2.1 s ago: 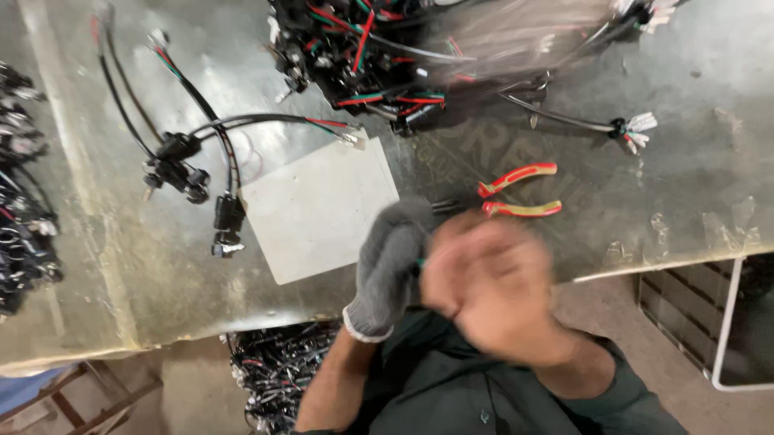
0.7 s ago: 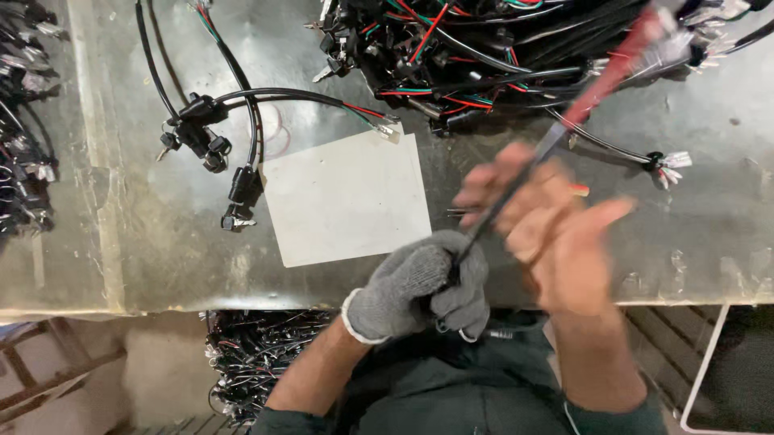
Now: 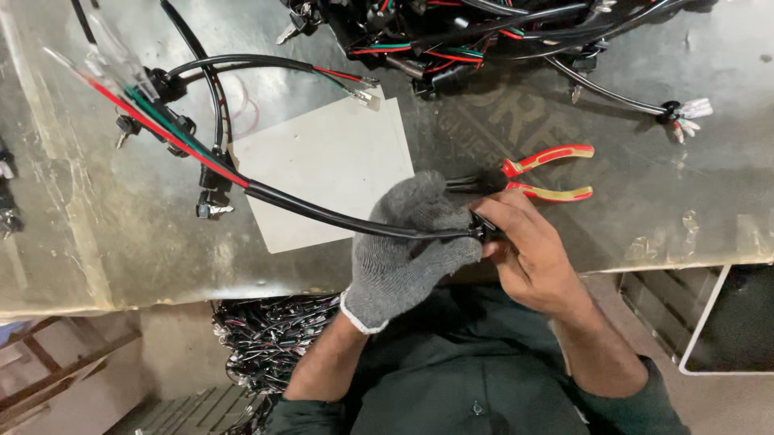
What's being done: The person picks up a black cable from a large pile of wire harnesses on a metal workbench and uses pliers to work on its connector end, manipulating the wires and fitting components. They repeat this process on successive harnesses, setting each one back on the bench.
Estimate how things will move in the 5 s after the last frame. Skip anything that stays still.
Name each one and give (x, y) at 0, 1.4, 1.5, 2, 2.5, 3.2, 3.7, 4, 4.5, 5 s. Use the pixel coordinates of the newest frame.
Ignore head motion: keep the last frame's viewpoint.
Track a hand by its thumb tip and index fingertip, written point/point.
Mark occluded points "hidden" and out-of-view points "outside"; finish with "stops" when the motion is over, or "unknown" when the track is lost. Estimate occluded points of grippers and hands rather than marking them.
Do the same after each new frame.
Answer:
red and yellow needle-nose pliers: (518, 180) (518, 180) (518, 180) (515, 179) (497, 229) (494, 238) (507, 251) (498, 252) (493, 199) (509, 175)
black key-switch wire harness: (333, 217) (351, 198) (417, 142) (411, 123) (578, 173) (563, 148) (582, 153) (577, 158) (462, 133) (192, 61)
left hand: (465, 252)/(433, 189) (461, 294)/(466, 271) (464, 267)/(469, 253) (413, 220)/(427, 189) (437, 265)/(440, 210) (466, 278)/(441, 207) (438, 274)/(447, 219) (459, 290)/(457, 211) (402, 235)/(360, 175) (361, 177)/(321, 122)
right hand: (493, 240)/(481, 207) (463, 290)/(449, 284) (465, 272)/(450, 251) (484, 217)/(521, 165) (477, 238)/(487, 211) (475, 243)/(486, 215) (488, 251)/(504, 228) (459, 242)/(489, 226) (459, 217)/(492, 178) (534, 80)/(519, 71)

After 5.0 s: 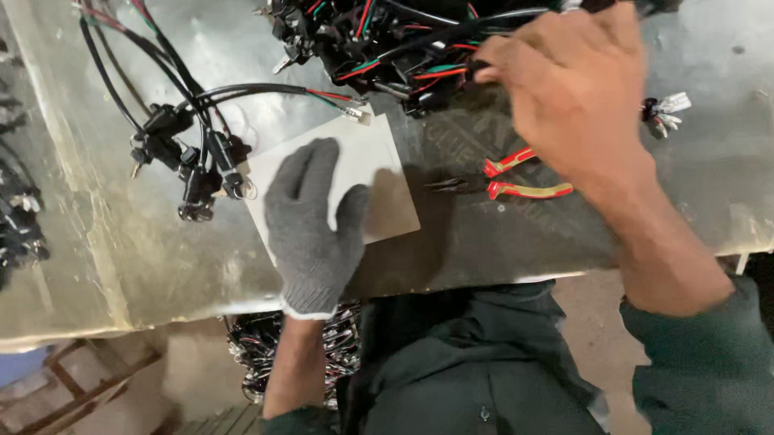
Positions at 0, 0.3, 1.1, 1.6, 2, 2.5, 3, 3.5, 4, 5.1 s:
red and yellow needle-nose pliers: (498, 179) (498, 179) (498, 179) (498, 179) (498, 179) (498, 179) (498, 179) (498, 179) (498, 179) (505, 229)
black key-switch wire harness: hidden (551, 182) (471, 270) (591, 314) (570, 217) (380, 254) (360, 179) (366, 179) (345, 188) (563, 175)
left hand: (359, 190)/(317, 141) (456, 250)/(457, 213) (380, 238)/(407, 222) (545, 345)/(533, 275) (465, 277)/(494, 283) (465, 251)/(451, 218) (469, 262)/(442, 191) (476, 265)/(476, 210) (461, 272)/(469, 255) (436, 260)/(439, 214)
right hand: (518, 87)/(502, 79) (539, 199)/(532, 171) (433, 275)/(444, 267) (735, 361)/(708, 372) (765, 131)/(657, 136) (481, 235)/(491, 193) (497, 254)/(481, 218) (481, 253)/(463, 230) (471, 283)/(446, 256) (489, 236)/(487, 204)

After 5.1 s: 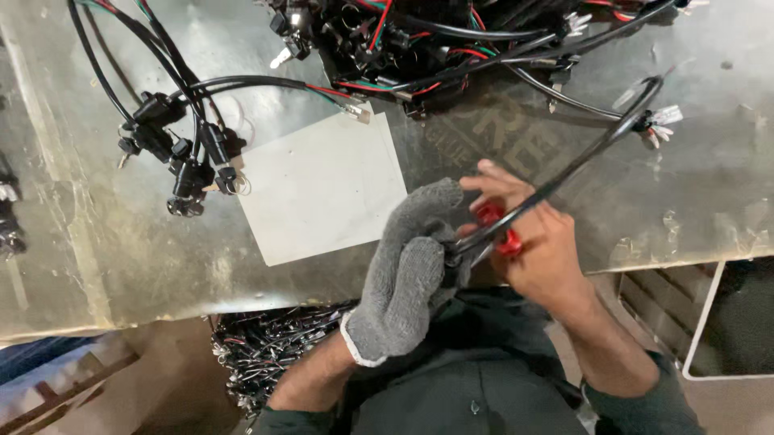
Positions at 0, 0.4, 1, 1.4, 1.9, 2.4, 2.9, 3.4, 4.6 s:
red and yellow needle-nose pliers: (498, 230) (493, 236) (497, 247) (482, 259) (495, 257) (490, 186) stops
black key-switch wire harness: (562, 176) (531, 169) (537, 139) (539, 136) (580, 219) (161, 146) (177, 105) stops
black key-switch wire harness: hidden hidden hidden hidden hidden hidden (465, 196) (464, 232) hidden
left hand: (430, 259)/(434, 212) (446, 298)/(441, 215) (457, 277)/(441, 224) (437, 272)/(445, 216) (455, 338)/(474, 251) (247, 230)/(183, 196) (401, 231)/(397, 194) (449, 233)/(465, 219) (451, 259)/(461, 240)
right hand: (482, 236)/(481, 205) (468, 235)/(480, 219) (468, 241)/(491, 225) (463, 267)/(483, 239) (465, 255)/(478, 237) (460, 191)/(482, 139) (490, 187)/(477, 175) (471, 296)/(455, 304) (723, 221)/(672, 174)

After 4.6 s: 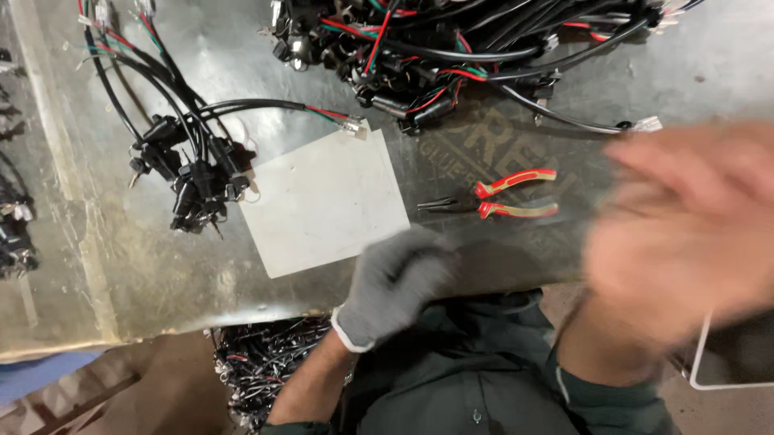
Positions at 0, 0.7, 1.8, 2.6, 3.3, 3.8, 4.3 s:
red and yellow needle-nose pliers: (490, 201) (490, 201) (490, 201) (490, 201) (542, 204) (486, 247) (485, 253)
black key-switch wire harness: hidden (344, 270) (344, 204) (330, 189) (472, 153) (533, 160) (489, 160)
left hand: (449, 269)/(458, 251) (447, 279)/(428, 242) (458, 269)/(443, 213) (437, 252)/(445, 223) (424, 267)/(453, 231) (421, 300)/(417, 252) (454, 282)/(426, 214)
right hand: (698, 222)/(649, 180) (467, 263)/(456, 232) (462, 270)/(454, 265) (442, 246)/(449, 213) (508, 229)/(538, 197) (463, 243)/(478, 226) (471, 261)/(477, 232)

